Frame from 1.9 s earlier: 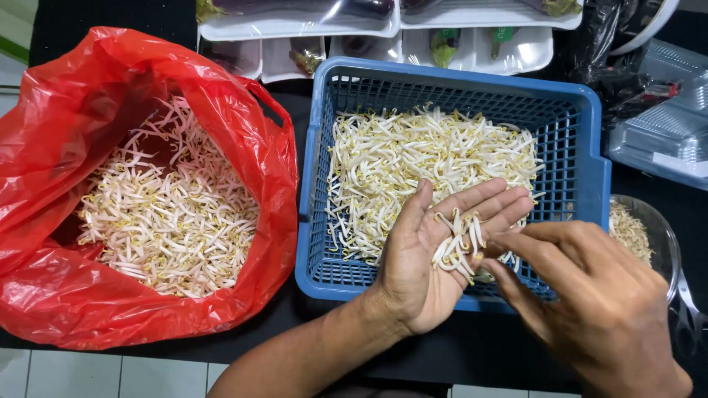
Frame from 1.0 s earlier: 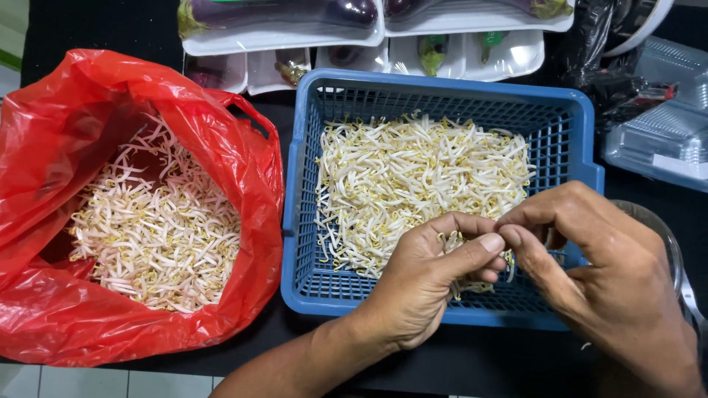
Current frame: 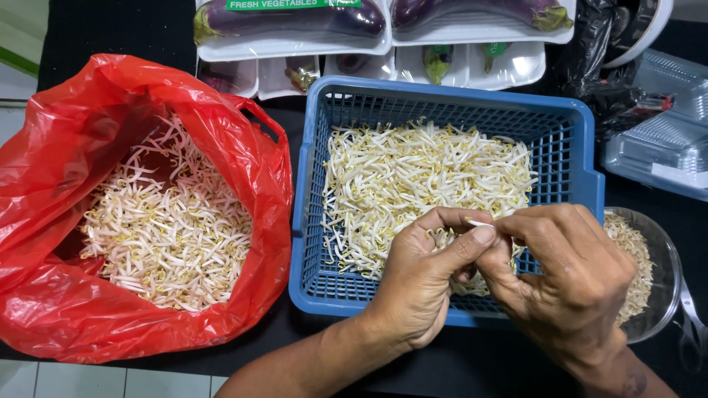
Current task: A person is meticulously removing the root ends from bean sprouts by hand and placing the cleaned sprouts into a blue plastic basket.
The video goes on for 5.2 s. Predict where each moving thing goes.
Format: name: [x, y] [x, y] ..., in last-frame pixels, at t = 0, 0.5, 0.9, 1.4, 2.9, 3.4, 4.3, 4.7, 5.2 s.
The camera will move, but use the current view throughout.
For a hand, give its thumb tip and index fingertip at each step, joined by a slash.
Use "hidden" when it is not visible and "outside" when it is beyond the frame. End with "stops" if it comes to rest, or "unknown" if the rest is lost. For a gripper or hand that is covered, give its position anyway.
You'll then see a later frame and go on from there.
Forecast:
handful of bean sprouts: [444, 238] [441, 252] [446, 254] [449, 262] [433, 232] [447, 267] [452, 255] [449, 258] [455, 280]
left hand: [487, 232]/[482, 224] [419, 194]/[482, 204] [410, 189]/[494, 196] [425, 194]/[505, 203] [472, 221]/[469, 209] [470, 211]/[474, 214] [413, 186]/[502, 191] [421, 192]/[498, 193] [487, 232]/[495, 230]
right hand: [490, 223]/[499, 233] [666, 278]/[663, 288] [566, 289]/[566, 264] [481, 259]/[465, 251] [495, 222]/[498, 223] [561, 220]/[558, 236] [489, 283]/[497, 258] [476, 247]/[485, 239] [510, 227]/[514, 230]

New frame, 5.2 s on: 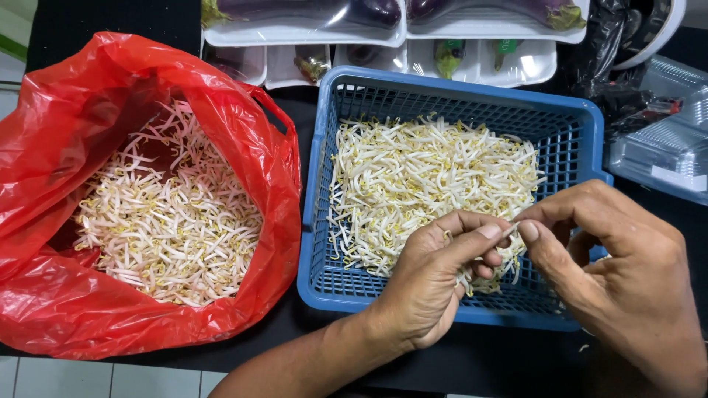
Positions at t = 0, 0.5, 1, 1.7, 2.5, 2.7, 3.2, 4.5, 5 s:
handful of bean sprouts: [462, 279] [455, 269] [451, 234] [454, 255] [452, 263] [451, 254] [450, 230] [451, 255] [466, 258]
single bean sprout: [509, 230] [490, 217] [491, 218] hidden hidden hidden hidden hidden hidden
single bean sprout: hidden hidden hidden hidden hidden [494, 222] [481, 208] hidden hidden
left hand: [496, 231]/[504, 229] [483, 219]/[491, 216] [491, 227]/[486, 221] [425, 188]/[506, 198] [419, 187]/[504, 191] [434, 194]/[496, 194] [488, 220]/[486, 206] [454, 200]/[470, 210] [426, 184]/[512, 197]
right hand: [522, 226]/[525, 230] [504, 233]/[511, 220] [503, 218]/[509, 231] [650, 259]/[659, 257] [460, 242]/[466, 230] [495, 233]/[498, 222] [503, 212]/[508, 210] [653, 269]/[651, 268] [604, 292]/[605, 268]

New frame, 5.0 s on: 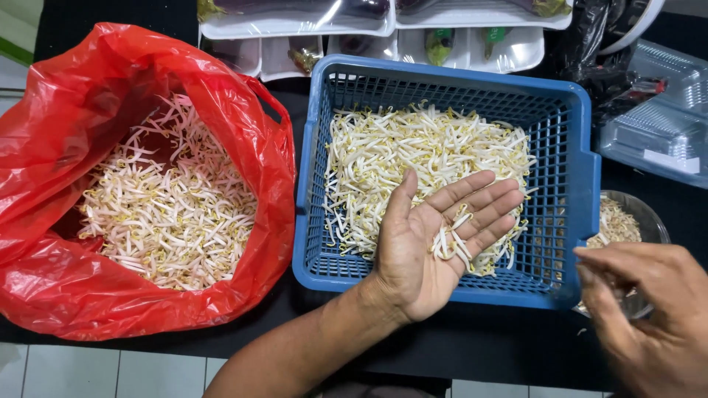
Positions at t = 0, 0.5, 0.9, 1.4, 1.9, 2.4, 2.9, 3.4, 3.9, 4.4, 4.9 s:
handful of bean sprouts: [451, 238] [440, 232] [449, 237] [445, 238] [450, 212] [436, 209] [441, 215] [446, 231] [490, 229] [475, 225] [474, 233]
single bean sprout: hidden hidden hidden hidden [485, 196] [474, 194] [464, 199] hidden hidden hidden hidden
single bean sprout: hidden hidden hidden hidden hidden hidden hidden hidden hidden [487, 200] [511, 190]
left hand: [411, 167]/[495, 178] [413, 170]/[486, 174] [433, 178]/[490, 185] [433, 176]/[500, 183] [484, 213]/[486, 196] [474, 201]/[471, 189] [480, 202]/[477, 200] [424, 171]/[489, 192] [472, 165]/[544, 172] [485, 183]/[514, 163] [496, 197]/[509, 179]
right hand: [589, 270]/[589, 246] [470, 245]/[467, 223] [481, 198]/[476, 182] [456, 234]/[462, 224] [499, 204]/[490, 187] [491, 197]/[500, 196] [515, 200]/[514, 209] [638, 249]/[635, 245] [526, 252]/[547, 226] [485, 209]/[497, 213] [516, 201]/[527, 205]

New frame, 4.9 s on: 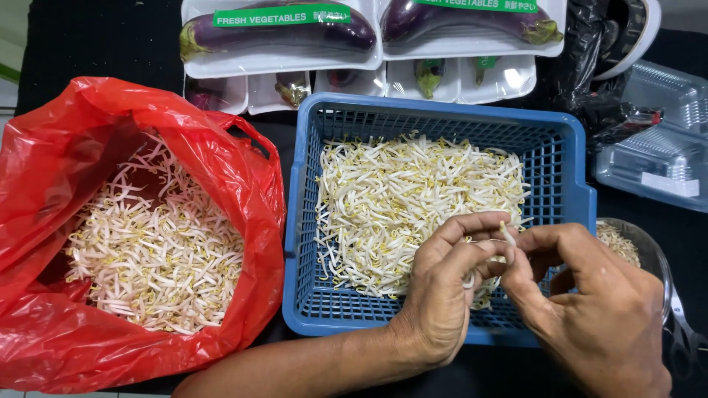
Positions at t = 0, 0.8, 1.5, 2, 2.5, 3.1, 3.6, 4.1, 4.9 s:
handful of bean sprouts: [469, 277] [467, 265] [465, 255] [474, 248] [469, 249] [467, 234] [403, 201] [391, 188] hidden
left hand: [490, 243]/[504, 220] [506, 239]/[499, 238] [458, 193]/[501, 206] [458, 186]/[524, 188] [461, 200]/[519, 199] [521, 219]/[516, 203] [409, 146]/[446, 142] [393, 133]/[431, 132] [528, 217]/[531, 211]
right hand: [512, 246]/[523, 250] [526, 234]/[523, 246] [643, 282]/[643, 282] [563, 302]/[559, 278] [525, 272]/[515, 254] [532, 213]/[538, 188] [522, 217]/[520, 196] [466, 211]/[475, 202] [564, 226]/[572, 221]

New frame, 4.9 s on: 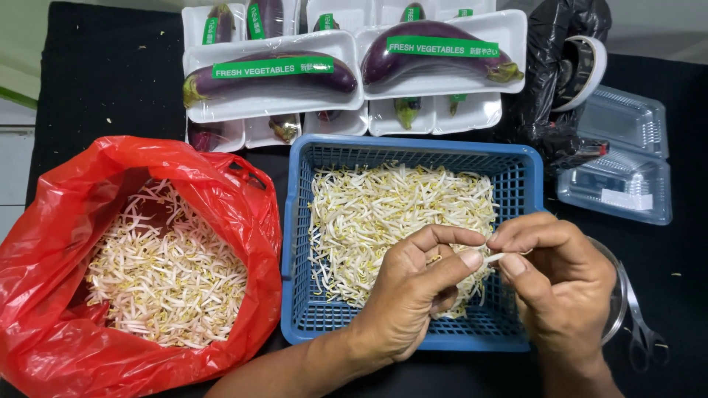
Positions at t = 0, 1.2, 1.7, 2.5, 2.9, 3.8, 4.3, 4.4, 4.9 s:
handful of bean sprouts: hidden [443, 280] [448, 290] [434, 281] [437, 285] [448, 295] [438, 292] [436, 289] hidden
left hand: [474, 252]/[480, 244] [407, 215]/[491, 224] [421, 222]/[496, 233] [412, 224]/[476, 230] [415, 224]/[483, 221] [420, 221]/[496, 225] [413, 216]/[486, 223] [418, 219]/[486, 229] [478, 263]/[477, 259]
right hand: [504, 257]/[511, 253] [596, 298]/[604, 285] [470, 283]/[466, 260] [524, 238]/[536, 230] [460, 283]/[463, 262] [478, 304]/[473, 279] [461, 296]/[458, 277] [464, 292]/[461, 275] [493, 262]/[485, 248]

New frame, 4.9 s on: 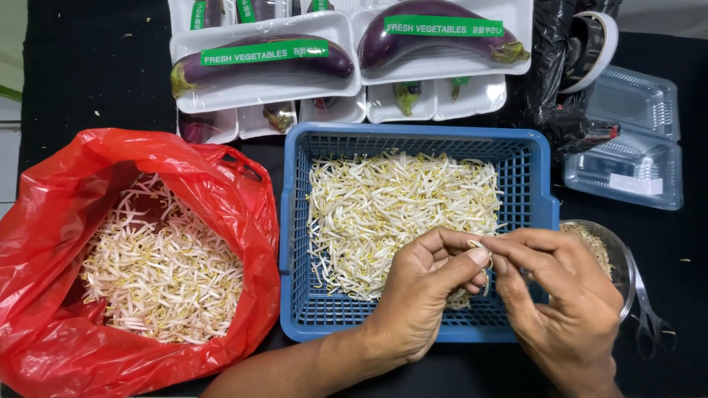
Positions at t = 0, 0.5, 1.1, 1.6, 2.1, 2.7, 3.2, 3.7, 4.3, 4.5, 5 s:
single bean sprout: hidden hidden hidden hidden hidden hidden [453, 275] [465, 261] [479, 245] [478, 239] [470, 245]
left hand: [483, 255]/[481, 250] [487, 257]/[483, 258] [407, 209]/[502, 213] [417, 210]/[502, 211] [489, 257]/[493, 243] [439, 227]/[484, 235] [413, 207]/[509, 212] [416, 212]/[497, 215] [453, 239]/[482, 236] [481, 252]/[479, 243] [483, 252]/[478, 248]
right hand: [498, 253]/[490, 239] [496, 245]/[500, 250] [600, 287]/[606, 271] [472, 293]/[474, 275] [502, 256]/[504, 261] [521, 250]/[513, 257] [625, 284]/[631, 272] [455, 289]/[451, 275] [487, 252]/[497, 245] [492, 242]/[497, 238] [487, 244]/[493, 245]

